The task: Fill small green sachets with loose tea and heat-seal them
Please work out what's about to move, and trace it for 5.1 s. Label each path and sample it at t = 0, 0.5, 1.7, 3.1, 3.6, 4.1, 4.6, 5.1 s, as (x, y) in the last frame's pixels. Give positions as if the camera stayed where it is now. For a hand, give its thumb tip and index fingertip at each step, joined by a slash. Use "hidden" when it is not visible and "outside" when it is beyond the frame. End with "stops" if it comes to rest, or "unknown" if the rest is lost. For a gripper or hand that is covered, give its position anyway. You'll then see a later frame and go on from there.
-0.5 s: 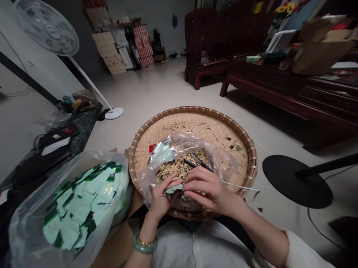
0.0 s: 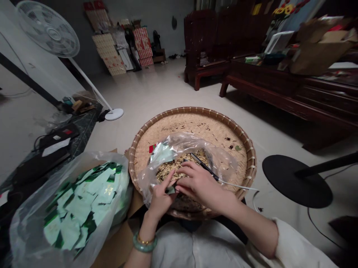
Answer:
green tea sachet: (172, 190) (170, 183) (177, 191) (176, 186) (180, 192) hidden hidden hidden
black handheld heat sealer: (203, 166) (195, 163) (187, 172) (196, 160) (206, 167) stops
green tea sachet: hidden hidden hidden hidden hidden hidden (165, 155) (177, 176)
left hand: (179, 189)/(176, 171) (179, 183)/(176, 179) (178, 178)/(183, 185) (175, 178)/(179, 187) (181, 183)/(181, 195) (157, 185)/(160, 173) (165, 167)/(159, 156) (176, 177)/(179, 178)
right hand: (176, 186)/(176, 189) (198, 169)/(198, 159) (188, 178)/(184, 173) (196, 164)/(196, 159) (178, 167)/(185, 176) (168, 158)/(164, 157) (172, 159)/(168, 159) (183, 165)/(176, 158)

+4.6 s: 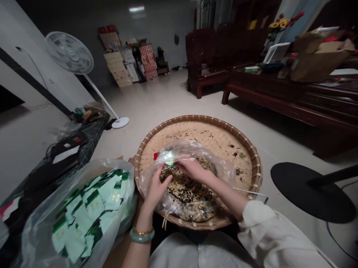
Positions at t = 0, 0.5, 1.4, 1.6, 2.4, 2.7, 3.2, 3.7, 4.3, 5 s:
green tea sachet: (169, 162) (181, 183) (181, 183) (179, 185) (183, 190) (183, 187) (179, 191) (163, 184) (166, 184) (172, 182)
left hand: (169, 174)/(164, 163) (181, 184)/(184, 186) (180, 188)/(178, 189) (180, 189)/(179, 190) (173, 187)/(179, 184) (179, 194)/(175, 177) (178, 195)/(178, 182) (170, 187)/(162, 180) (171, 186)/(163, 178) (175, 186)/(169, 176)
right hand: (177, 166)/(173, 166) (187, 172)/(181, 165) (191, 180)/(186, 170) (190, 180)/(186, 166) (184, 191)/(182, 195) (185, 184)/(186, 193) (191, 174)/(186, 181) (189, 191)/(184, 180) (184, 190)/(178, 179) (192, 161)/(188, 164)

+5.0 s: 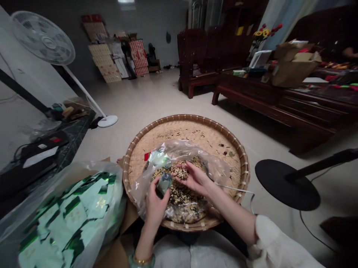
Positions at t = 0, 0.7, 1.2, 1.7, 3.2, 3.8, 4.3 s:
green tea sachet: (164, 185) (160, 184) (158, 185) (161, 185) (169, 187) (170, 188) (172, 189)
left hand: (167, 189)/(161, 178) (164, 188)/(158, 178) (162, 188)/(155, 179) (165, 188)/(158, 178) (172, 195)/(168, 179) (171, 195)/(169, 178) (171, 195)/(171, 181)
right hand: (185, 162)/(181, 165) (179, 177)/(176, 170) (176, 192)/(171, 189) (180, 177)/(179, 170) (187, 183)/(180, 171) (188, 181)/(182, 171) (187, 182)/(176, 176)

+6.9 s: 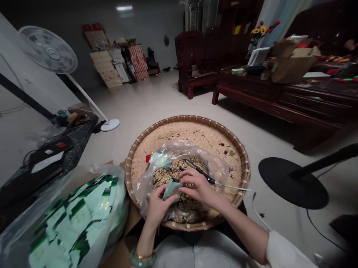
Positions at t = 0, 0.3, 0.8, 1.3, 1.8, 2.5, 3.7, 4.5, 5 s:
green tea sachet: (172, 190) (173, 202) (179, 199) (170, 196) (172, 194) (174, 190) (176, 191) (169, 196) (173, 194)
left hand: (177, 196)/(175, 187) (172, 200)/(178, 192) (177, 205)/(182, 189) (177, 197)/(177, 189) (175, 198)/(176, 189) (181, 201)/(178, 193) (172, 197)/(175, 190) (168, 198)/(169, 193) (180, 204)/(177, 193)
right hand: (179, 189)/(179, 188) (179, 211)/(182, 210) (187, 197)/(184, 199) (177, 192)/(177, 198) (181, 186)/(178, 189) (177, 182)/(179, 185) (185, 188)/(186, 191) (186, 182)/(182, 180) (176, 185)/(175, 188)

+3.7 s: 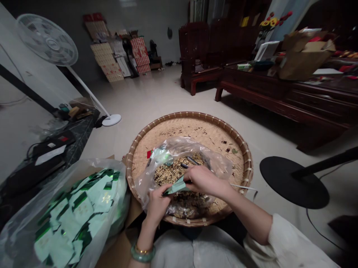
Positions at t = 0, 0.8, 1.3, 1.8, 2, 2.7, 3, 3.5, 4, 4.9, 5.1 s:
black handheld heat sealer: (194, 162) (194, 162) (194, 162) (194, 162) (194, 162) (192, 166) (194, 161) (185, 174) stops
green tea sachet: (177, 187) (170, 192) (174, 190) (178, 195) (177, 194) (175, 186) (174, 186) (175, 191) (176, 191) stops
left hand: (173, 193)/(176, 186) (169, 194)/(170, 189) (181, 200)/(178, 189) (183, 205)/(181, 193) (183, 205)/(181, 191) (181, 189)/(179, 184) (180, 188)/(177, 184) (184, 189)/(180, 185) (175, 181)/(179, 185) (177, 183)/(178, 192) (176, 183)/(177, 193)
right hand: (186, 185)/(187, 187) (187, 179)/(183, 177) (177, 182)/(176, 184) (171, 178)/(180, 181) (170, 176)/(180, 181) (194, 175)/(194, 165) (191, 168)/(191, 161) (184, 178)/(180, 176) (184, 177)/(182, 181) (185, 180)/(181, 178) (184, 178)/(182, 181)

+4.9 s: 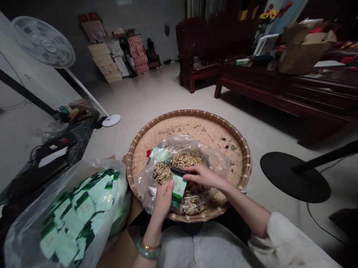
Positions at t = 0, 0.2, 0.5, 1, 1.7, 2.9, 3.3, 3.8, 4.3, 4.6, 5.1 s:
black handheld heat sealer: (184, 173) (183, 173) (192, 158) (198, 169) stops
green tea sachet: (178, 191) (177, 191) (172, 186) (177, 193) hidden hidden hidden hidden hidden hidden hidden
green tea sachet: hidden hidden hidden hidden (157, 155) (160, 158) (165, 171) (172, 177) stops
left hand: (176, 180)/(178, 190) (174, 181)/(176, 190) (169, 180)/(174, 187) (174, 183)/(176, 192) (148, 163)/(141, 153) (159, 171)/(155, 165) (164, 169)/(166, 168) (173, 175)/(175, 177) (172, 176)/(174, 179) (173, 177)/(174, 181) (173, 178)/(174, 183)
right hand: (183, 178)/(180, 176) (182, 176)/(181, 178) (191, 164)/(194, 158) (174, 167)/(179, 176) (164, 161)/(164, 156) (165, 155)/(165, 153) (173, 173)/(171, 169) (173, 167)/(168, 161) (173, 166)/(168, 164) (173, 166)/(168, 160) (174, 166)/(169, 161)

